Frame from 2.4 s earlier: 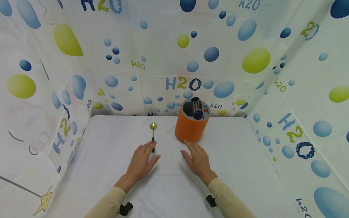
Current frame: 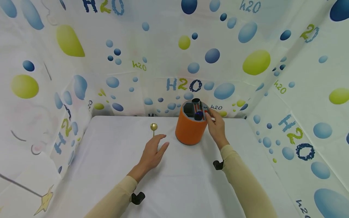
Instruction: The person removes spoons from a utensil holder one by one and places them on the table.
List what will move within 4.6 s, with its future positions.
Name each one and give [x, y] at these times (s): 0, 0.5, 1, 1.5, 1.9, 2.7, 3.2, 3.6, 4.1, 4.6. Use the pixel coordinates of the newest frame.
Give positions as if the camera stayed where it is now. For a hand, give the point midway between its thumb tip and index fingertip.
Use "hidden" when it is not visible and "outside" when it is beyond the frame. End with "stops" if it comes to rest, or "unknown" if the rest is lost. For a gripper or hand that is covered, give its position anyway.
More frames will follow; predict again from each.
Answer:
left hand: [163, 139] [170, 135] [175, 129] [177, 125] [182, 119] [191, 114] [193, 113] [194, 113] [197, 113] [198, 114]

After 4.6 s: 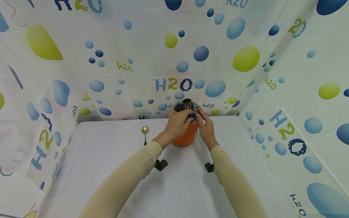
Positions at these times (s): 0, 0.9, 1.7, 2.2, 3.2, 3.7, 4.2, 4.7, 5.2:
long purple metallic spoon: [192, 116] [193, 113] [193, 107] [196, 107] [186, 111] [178, 121] [169, 135] [163, 141] [157, 146]
left hand: [189, 116] [191, 112] [190, 103] [194, 102] [184, 111] [177, 121] [169, 129] [163, 133] [156, 136]

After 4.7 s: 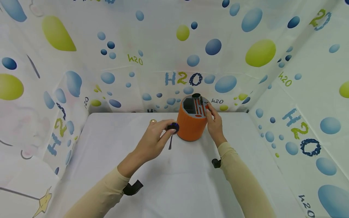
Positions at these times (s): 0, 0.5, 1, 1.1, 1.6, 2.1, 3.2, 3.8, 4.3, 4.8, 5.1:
long purple metallic spoon: [172, 135] [166, 140] [159, 144] [158, 145] [153, 153] [149, 160] [144, 168] [144, 169] [144, 170] [144, 172] [143, 173]
left hand: [173, 127] [165, 130] [158, 132] [156, 133] [151, 136] [148, 140] [142, 144] [141, 145] [142, 147] stops

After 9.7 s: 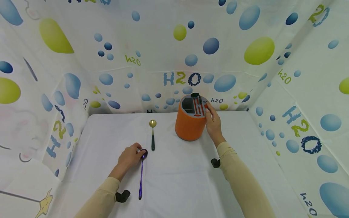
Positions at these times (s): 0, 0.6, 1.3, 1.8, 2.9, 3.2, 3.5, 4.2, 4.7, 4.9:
left hand: [138, 150] [138, 149] [143, 139] [146, 137] [151, 129] [154, 129] [156, 128] [157, 127] [159, 124] [160, 123]

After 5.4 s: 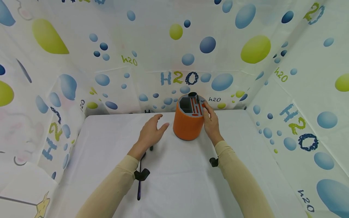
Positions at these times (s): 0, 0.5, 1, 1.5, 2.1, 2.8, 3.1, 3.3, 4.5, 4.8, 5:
left hand: [161, 119] [165, 117] [170, 115] [173, 113] [173, 108] [179, 99] [182, 97] [183, 96] [188, 93] [190, 92] [191, 93]

